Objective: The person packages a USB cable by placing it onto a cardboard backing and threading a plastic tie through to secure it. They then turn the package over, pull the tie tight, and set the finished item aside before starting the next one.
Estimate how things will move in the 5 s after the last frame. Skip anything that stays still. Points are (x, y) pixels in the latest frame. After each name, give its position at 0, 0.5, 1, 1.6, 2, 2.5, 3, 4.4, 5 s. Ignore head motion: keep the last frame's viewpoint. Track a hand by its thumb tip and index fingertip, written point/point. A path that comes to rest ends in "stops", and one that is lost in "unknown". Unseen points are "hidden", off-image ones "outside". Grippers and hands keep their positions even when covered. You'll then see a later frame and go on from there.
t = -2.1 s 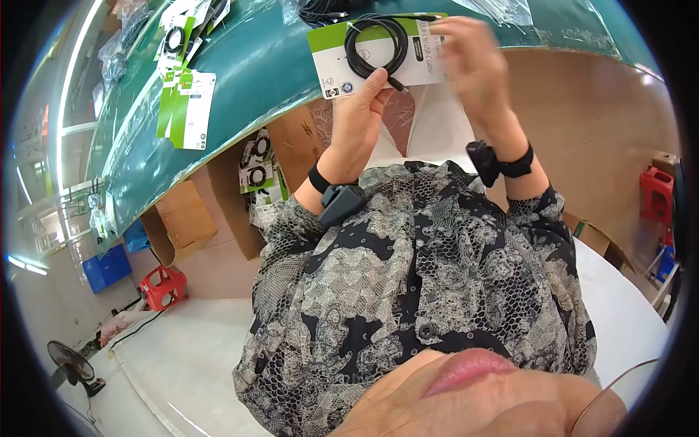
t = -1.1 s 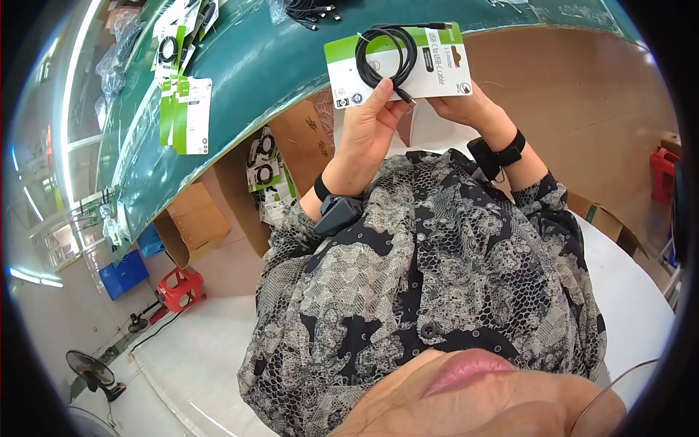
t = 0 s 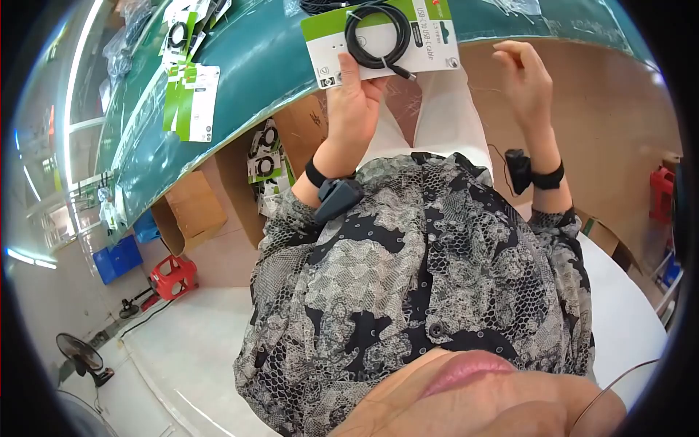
green and white cardboard backing card: (381, 39) (408, 59) (409, 67) (413, 79) (418, 75) (400, 58) (442, 72) (395, 59) (407, 61)
coiled black USB cable: (377, 35) (401, 57) (420, 64) (414, 81) (419, 75) (399, 55) (443, 91) (424, 70) (432, 68)
left hand: (342, 52)/(362, 35) (368, 64)/(392, 56) (402, 88)/(396, 75) (401, 88)/(399, 77) (405, 87)/(402, 74) (388, 71)/(390, 60) (386, 87)/(402, 71) (378, 64)/(398, 54) (393, 75)/(404, 65)
right hand: (484, 65)/(488, 40) (435, 89)/(415, 72) (428, 54)/(435, 30) (427, 68)/(424, 48) (426, 52)/(429, 43) (434, 31)/(436, 16) (453, 16)/(446, 6) (422, 97)/(416, 79) (429, 94)/(424, 82)

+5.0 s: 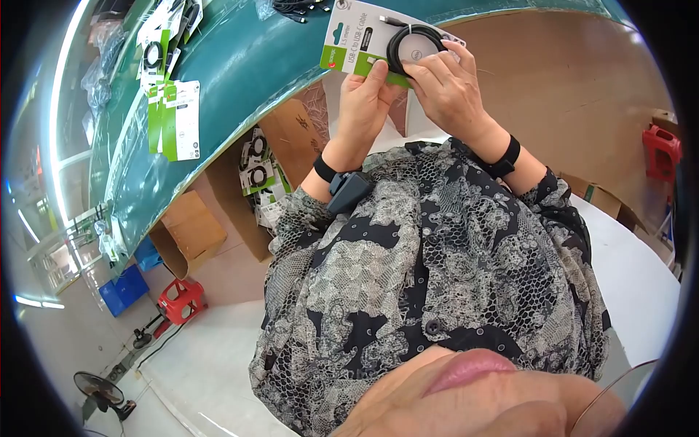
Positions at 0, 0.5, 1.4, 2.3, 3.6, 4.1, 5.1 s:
green and white cardboard backing card: (391, 46) (383, 41) (380, 0) outside outside (394, 0) (451, 56)
coiled black USB cable: (417, 50) (408, 40) outside outside outside outside hidden
white plastic zip tie: hidden hidden hidden (443, 18) (410, 53) (412, 58) hidden
left hand: (379, 63)/(388, 51) (374, 58)/(369, 42) (363, 11)/outside outside (391, 19)/(388, 9) (388, 19)/(386, 5) (422, 58)/(431, 26)
right hand: (418, 77)/(411, 65) (419, 67)/(406, 54) outside (467, 23)/(463, 16) (423, 18)/(413, 14) (434, 33)/(422, 29) (438, 56)/(433, 36)

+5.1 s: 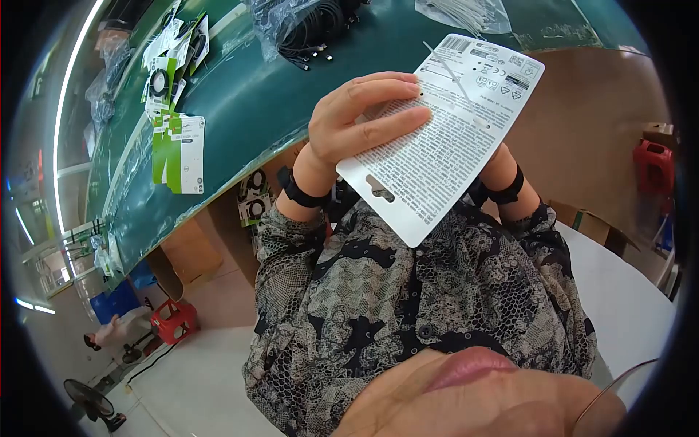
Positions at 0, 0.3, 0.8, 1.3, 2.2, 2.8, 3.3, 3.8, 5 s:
green and white cardboard backing card: (442, 131) (442, 125) (450, 117) (457, 123) (451, 123) (380, 39) (367, 45) (363, 48) (352, 58)
coiled black USB cable: hidden hidden hidden hidden hidden (413, 36) (392, 40) (379, 40) (382, 44)
white plastic zip tie: hidden hidden hidden hidden hidden (447, 93) (425, 74) (404, 49) (393, 62)
left hand: (417, 136)/(427, 112) (418, 131)/(421, 103) (421, 121)/(419, 96) (426, 133)/(427, 104) (426, 127)/(433, 103) (375, 71)/(373, 51) (362, 74)/(358, 56) (357, 73)/(360, 55) (359, 80)/(348, 57)
right hand: (431, 123)/(429, 108) (438, 124)/(445, 100) (412, 151)/(393, 113) (403, 162)/(386, 142) (403, 156)/(387, 144) (429, 84)/(434, 79) (408, 80)/(412, 75) (412, 62)/(411, 52) (412, 78)/(410, 71)

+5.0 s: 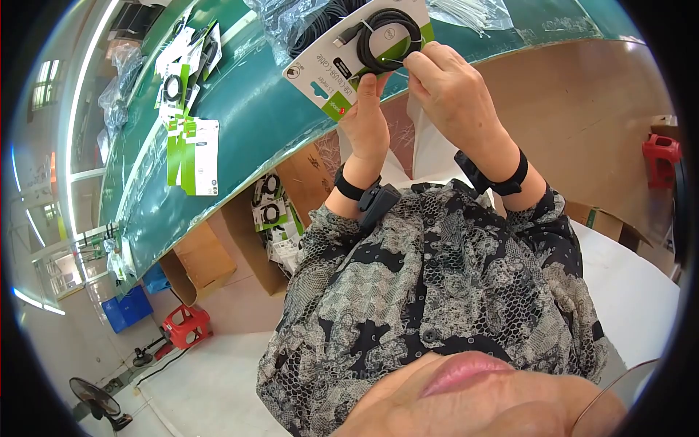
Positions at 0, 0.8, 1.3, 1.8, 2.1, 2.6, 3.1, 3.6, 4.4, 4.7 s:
green and white cardboard backing card: (360, 55) (369, 56) (401, 66) (396, 69) (391, 75) (391, 73) (418, 83) (420, 89) (390, 75) (387, 72)
coiled black USB cable: (388, 40) (386, 50) (419, 63) (418, 64) (416, 70) (419, 72) (437, 85) (435, 90) (413, 90) (410, 87)
white plastic zip tie: (400, 57) (391, 80) (417, 99) (416, 88) (411, 92) (416, 100) (420, 108) (416, 109) (396, 99) (390, 93)
left hand: (368, 76)/(356, 55) (358, 82)/(367, 66) (383, 96)/(395, 78) (382, 88)/(388, 74) (415, 104)/(410, 88) (402, 97)/(391, 80) (408, 107)/(410, 90) (377, 90)/(400, 83) (359, 68)/(373, 59) (359, 62)/(372, 53)
right hand: (419, 72)/(416, 64) (448, 57)/(446, 46) (418, 73)/(418, 44) (454, 90)/(451, 80) (435, 99)/(429, 91) (455, 97)/(452, 91) (431, 106)/(424, 88) (428, 92)/(418, 72) (427, 81)/(431, 66) (427, 68)/(429, 54)

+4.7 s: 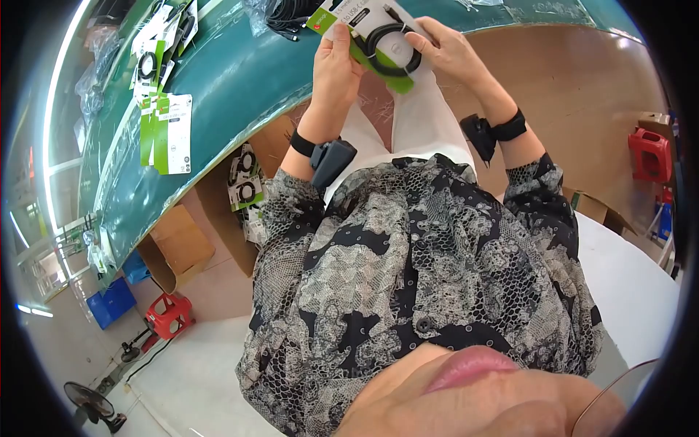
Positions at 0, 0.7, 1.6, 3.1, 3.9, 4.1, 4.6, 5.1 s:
green and white cardboard backing card: (369, 35) (371, 22) (368, 9) (367, 6) (330, 13) (329, 13) (378, 2) outside
coiled black USB cable: (393, 50) (387, 29) (380, 22) (354, 0) outside outside outside outside
white plastic zip tie: (371, 57) (362, 32) (355, 25) outside (386, 2) (386, 2) (351, 4) (348, 7)
white plastic zip tie: hidden hidden hidden (438, 30) (372, 23) (369, 23) (385, 28) (398, 27)
left hand: (339, 24)/(353, 16) (376, 44)/(377, 33) (370, 36)/(373, 26) (339, 19)/(368, 14) (346, 22)/(348, 19) (347, 22)/(348, 19) (352, 15)/(377, 5) (363, 15)/(373, 4)
right hand: (412, 32)/(414, 20) (398, 23)/(403, 24) outside (440, 33)/(433, 26) (407, 21)/(408, 14) (403, 22)/(403, 16) (415, 21)/(408, 8) (442, 12)/(441, 0)

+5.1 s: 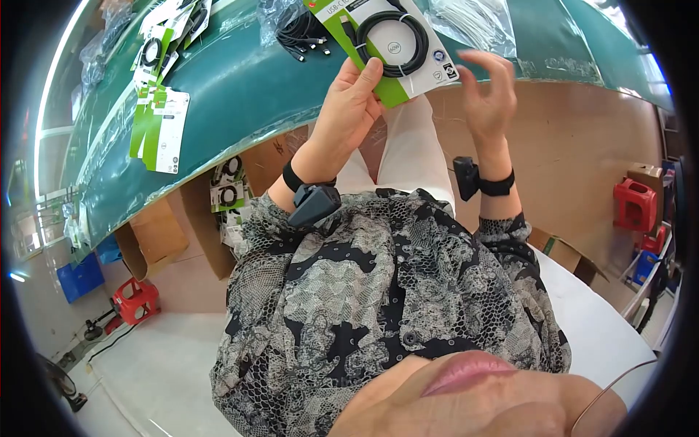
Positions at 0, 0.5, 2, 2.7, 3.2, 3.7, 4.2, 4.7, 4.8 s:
green and white cardboard backing card: (384, 42) (373, 35) (454, 175) (453, 195) (453, 194) (455, 194) (452, 173) (368, 56) (362, 57)
coiled black USB cable: (391, 44) (397, 47) hidden hidden hidden hidden hidden (387, 63) (380, 63)
white plastic zip tie: (362, 47) (361, 58) (387, 100) (396, 120) (408, 127) (412, 123) (394, 92) (356, 73) (350, 72)
left hand: (375, 60)/(387, 48) (380, 74)/(379, 57) (407, 131)/(409, 109) (410, 147)/(410, 124) (415, 154)/(414, 127) (415, 153)/(417, 129) (400, 135)/(401, 115) (376, 88)/(376, 76) (374, 86)/(374, 74)
right hand: (453, 68)/(456, 58) (429, 109)/(426, 91) unknown

